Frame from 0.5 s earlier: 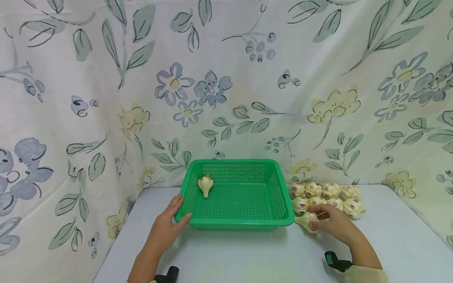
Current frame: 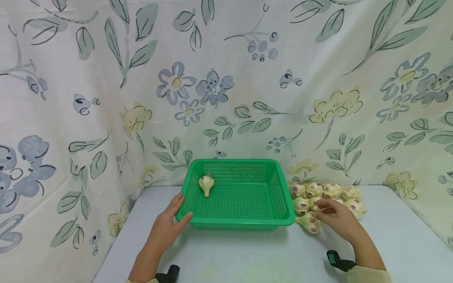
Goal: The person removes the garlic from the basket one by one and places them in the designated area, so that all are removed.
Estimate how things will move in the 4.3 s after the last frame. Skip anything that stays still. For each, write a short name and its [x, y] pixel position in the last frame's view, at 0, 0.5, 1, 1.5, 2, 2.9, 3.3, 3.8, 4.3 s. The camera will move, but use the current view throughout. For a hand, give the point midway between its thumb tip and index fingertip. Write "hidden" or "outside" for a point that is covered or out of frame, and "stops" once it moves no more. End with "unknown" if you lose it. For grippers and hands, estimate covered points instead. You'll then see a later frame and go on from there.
white garlic bulb: [207, 184] [207, 184] [207, 184] [207, 184] [207, 184] [213, 187] [219, 191] [225, 178] [263, 167]
right hand: [313, 209] [292, 186] [234, 166] [207, 173] [204, 187] [209, 190] [217, 195] [221, 182] [258, 167]

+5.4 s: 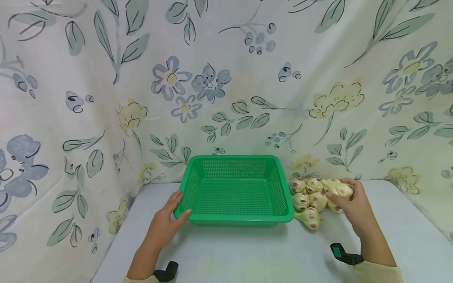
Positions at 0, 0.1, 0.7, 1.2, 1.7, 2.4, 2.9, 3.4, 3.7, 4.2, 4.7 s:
white garlic bulb: [340, 189] [339, 190] [338, 192] [336, 196] [341, 212] [331, 217] [329, 217] [327, 218] [327, 218] [327, 218] hidden
right hand: [335, 187] [334, 188] [333, 189] [334, 193] [338, 213] [329, 218] [328, 215] [327, 214] [328, 211] [323, 201] [302, 194]

